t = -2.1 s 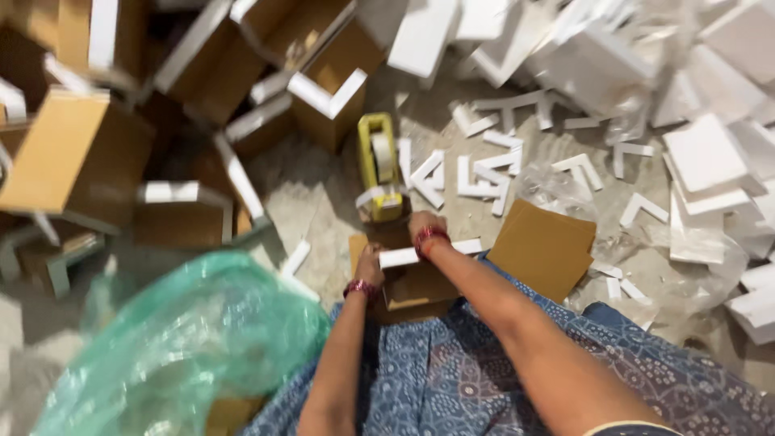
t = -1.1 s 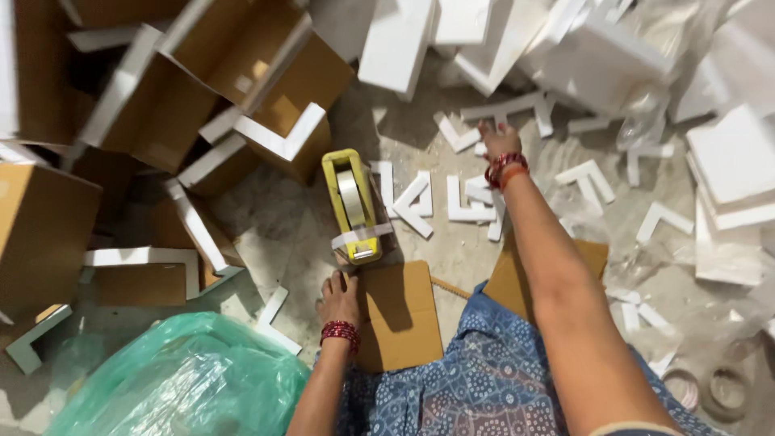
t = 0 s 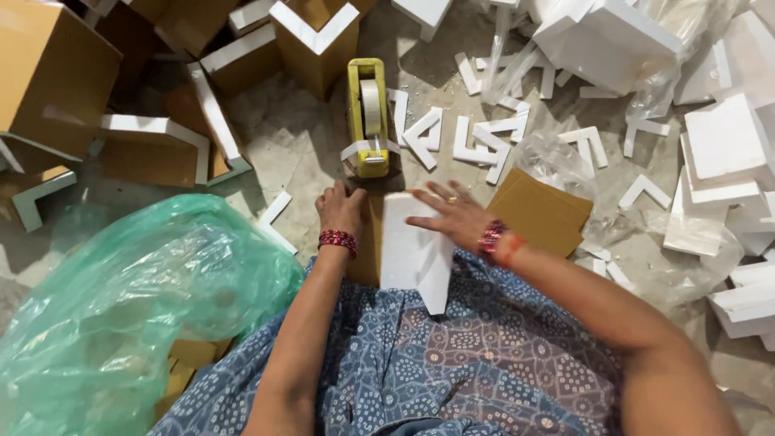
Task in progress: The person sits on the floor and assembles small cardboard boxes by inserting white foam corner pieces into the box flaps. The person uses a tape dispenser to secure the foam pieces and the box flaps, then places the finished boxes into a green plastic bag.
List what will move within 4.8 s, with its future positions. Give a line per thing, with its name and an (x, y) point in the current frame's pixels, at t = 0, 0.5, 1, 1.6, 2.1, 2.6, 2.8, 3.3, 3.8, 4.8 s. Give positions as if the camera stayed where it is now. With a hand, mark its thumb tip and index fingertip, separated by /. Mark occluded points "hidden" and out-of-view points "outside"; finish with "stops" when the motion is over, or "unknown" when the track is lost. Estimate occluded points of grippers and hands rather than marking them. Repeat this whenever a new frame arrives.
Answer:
white foam corner piece: (417, 248) (435, 255) (418, 260) (380, 240) (393, 234) (395, 229) (388, 223) (384, 217) (381, 215) (360, 209)
brown cardboard backing sheet: (367, 236) (375, 231) (377, 216) hidden hidden hidden hidden hidden hidden hidden
brown cardboard liner sheet: (540, 216) (540, 216) (540, 216) (540, 216) (532, 214) (495, 225) (389, 266) (377, 241) (380, 241) (355, 238)
left hand: (354, 203)/(362, 192) (348, 210)/(341, 194) (347, 202)/(339, 190) (368, 240)/(356, 216) (356, 224)/(361, 214) (360, 219)/(365, 208) (374, 230)/(368, 207) (363, 219)/(365, 215) (357, 218)/(362, 212) (363, 216)/(367, 197)
right hand: (445, 215)/(405, 219) (452, 238)/(435, 198) (456, 232)/(445, 216) (400, 209)/(390, 189) (523, 219)/(545, 186) (536, 221)/(529, 202) (414, 246)/(412, 243) (391, 229)/(387, 222) (414, 218)/(400, 195) (407, 220)/(404, 223)

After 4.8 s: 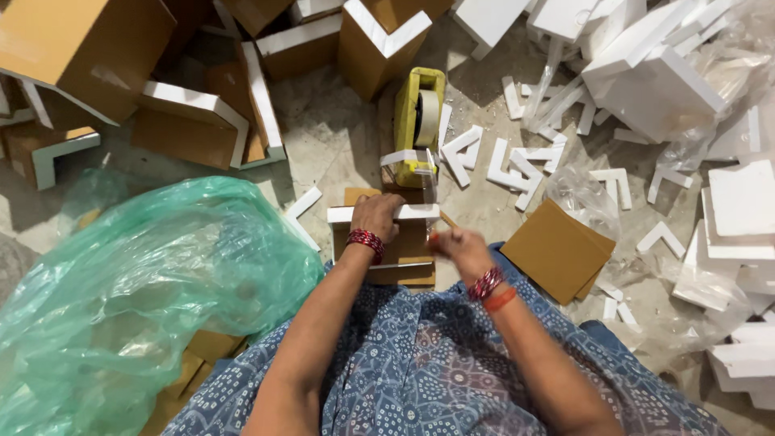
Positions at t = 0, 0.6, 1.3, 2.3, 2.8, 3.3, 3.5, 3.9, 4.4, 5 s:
white foam corner piece: (394, 214) (393, 218) (390, 229) (424, 227) (442, 228) (440, 231) (432, 229) (433, 228) (419, 214) (431, 209)
brown cardboard liner sheet: (397, 246) (403, 251) (402, 254) (421, 268) (421, 255) (454, 261) (430, 260) (426, 253) (422, 260) (433, 278)
left hand: (394, 222)/(401, 204) (392, 231)/(399, 207) (390, 236)/(405, 216) (389, 227)/(389, 209) (403, 229)/(407, 207) (405, 235)/(402, 210) (406, 235)/(402, 217) (415, 235)/(404, 216) (401, 208)/(398, 196) (425, 222)/(406, 190)
right hand: (439, 234)/(435, 237) (431, 225)/(433, 220) (423, 223)/(428, 218) (414, 152)/(420, 155) (418, 245)/(413, 247) (409, 251)/(407, 255) (433, 208)/(436, 204) (408, 200)/(413, 199) (421, 197)/(422, 185) (454, 223)/(451, 194)

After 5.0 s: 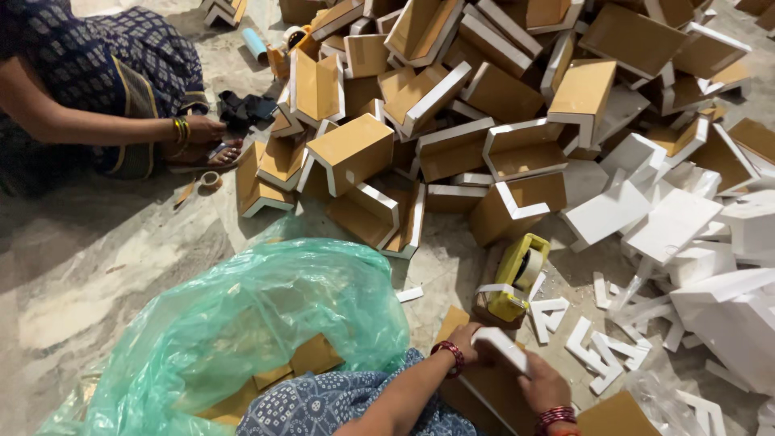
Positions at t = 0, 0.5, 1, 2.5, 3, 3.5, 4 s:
white foam corner piece: (501, 354) (524, 345) (459, 344) (464, 352) (464, 351) (467, 346) (497, 357)
brown cardboard liner sheet: (494, 390) (475, 383) (456, 377) (462, 386) (460, 383) (451, 368) (486, 387)
left hand: (493, 362)/(485, 329) (514, 341)/(505, 318) (470, 341)/(469, 346) (473, 345)/(477, 348) (479, 343)/(484, 341) (435, 331)/(443, 326) (474, 357)/(480, 341)
right hand: (519, 376)/(524, 348) (532, 358)/(552, 374) (521, 313)/(524, 317) (486, 349)/(490, 353) (508, 365)/(507, 366) (492, 386)/(497, 358) (510, 306)/(510, 308)

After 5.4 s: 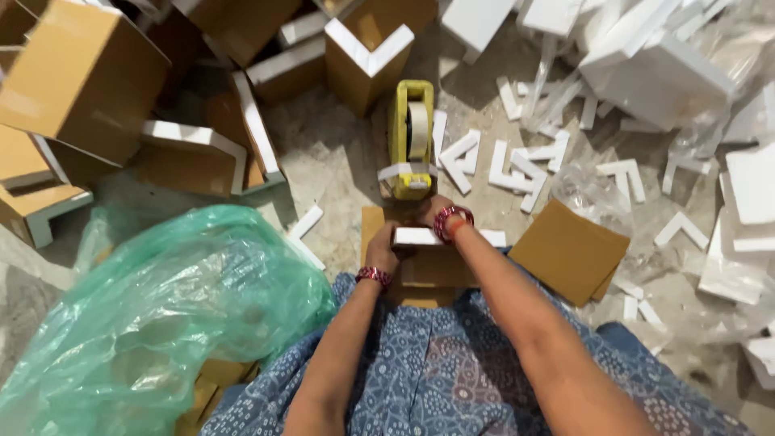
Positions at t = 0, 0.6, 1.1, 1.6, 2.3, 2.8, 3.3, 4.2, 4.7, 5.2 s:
white foam corner piece: (436, 239) (439, 237) outside hidden hidden hidden hidden hidden hidden hidden
white foam corner piece: (648, 75) (648, 75) (648, 75) (648, 75) (483, 270) (449, 283) (401, 271) (414, 247) (416, 245) (409, 239)
brown cardboard backing sheet: hidden hidden (423, 253) (423, 253) (423, 253) (402, 239) (401, 228) hidden hidden hidden
brown cardboard liner sheet: (569, 252) (569, 252) (569, 252) (569, 252) (569, 252) (569, 252) (569, 252) (577, 250) (565, 256) (425, 275)
left hand: (415, 251)/(402, 229) (420, 250)/(408, 232) (366, 240)/(360, 211) (377, 238)/(383, 220) (374, 214)/(376, 185) (364, 221)/(362, 206) (385, 230)/(374, 226) (385, 244)/(390, 226) (381, 237)/(391, 223) (410, 239)/(403, 234)
right hand: (413, 222)/(418, 218) (448, 240)/(452, 224) (527, 79)/(525, 53) (677, 70)/(712, 18) (525, 266)/(506, 226) (499, 268)/(484, 253) (437, 247)/(427, 226) (557, 253)/(581, 219) (567, 261)/(586, 244) (418, 254)/(415, 250)

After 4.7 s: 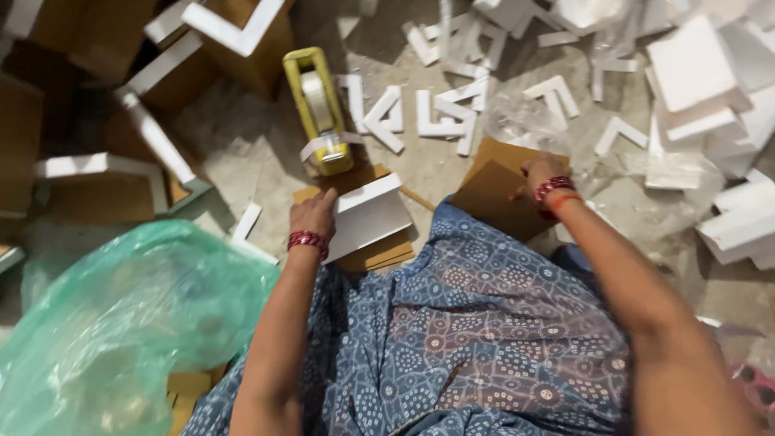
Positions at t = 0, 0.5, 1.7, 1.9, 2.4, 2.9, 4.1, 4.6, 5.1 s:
white foam corner piece: (366, 216) (354, 212) (351, 202) (353, 200) (349, 200) (345, 204) (328, 203) (333, 203) (335, 204)
brown cardboard liner sheet: (506, 194) (367, 241) (359, 227) (361, 226) (349, 233) (345, 234) (336, 233) (343, 232) (346, 231)
left hand: (326, 215)/(332, 199) (355, 211)/(350, 208) (331, 204)/(334, 197) (338, 198)/(338, 189) (320, 236)/(309, 203) (314, 245)/(303, 213) (340, 211)/(337, 191) stops
right hand: (514, 199)/(528, 178) (363, 224)/(360, 220) (391, 195)/(384, 160) (380, 188)/(375, 171) (382, 192)/(379, 174) (384, 193)/(384, 175) (373, 209)/(373, 210) (371, 206)/(384, 197) (362, 177)/(367, 176)

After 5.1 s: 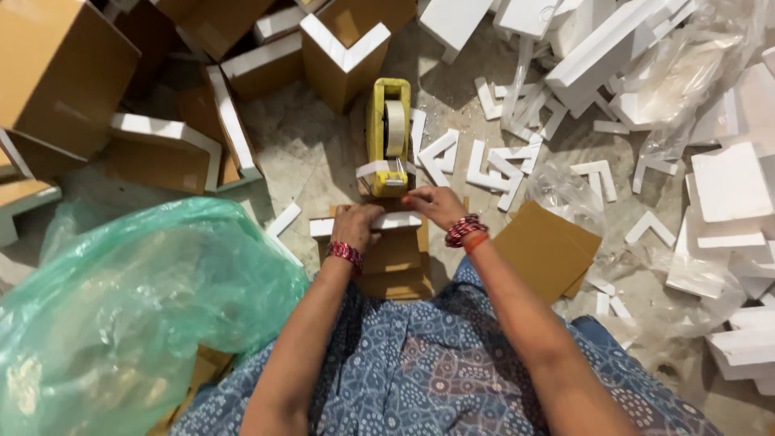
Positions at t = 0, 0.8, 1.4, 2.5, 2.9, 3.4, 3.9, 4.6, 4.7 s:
white foam corner piece: (375, 224) (378, 227) (405, 227) (422, 234) (415, 240) (418, 227) (413, 226) (373, 209) (371, 212)
brown cardboard liner sheet: (385, 254) (385, 257) (402, 258) (431, 260) (411, 268) (412, 254) (415, 256) (380, 242) (378, 242)
left hand: (379, 236)/(382, 213) (379, 236)/(384, 218) (371, 235)/(373, 210) (383, 236)/(380, 216) (378, 240)/(382, 226) (383, 227)/(384, 210) (389, 225)/(391, 209) (372, 220)/(377, 201) (368, 219)/(376, 204)
right hand: (407, 205)/(410, 203) (410, 203)/(411, 201) (398, 156)/(404, 157) (387, 261)/(399, 251) (396, 198)/(395, 198) (406, 217)/(412, 213) (414, 236)/(408, 217) (436, 205)/(445, 203) (416, 169)/(421, 162)

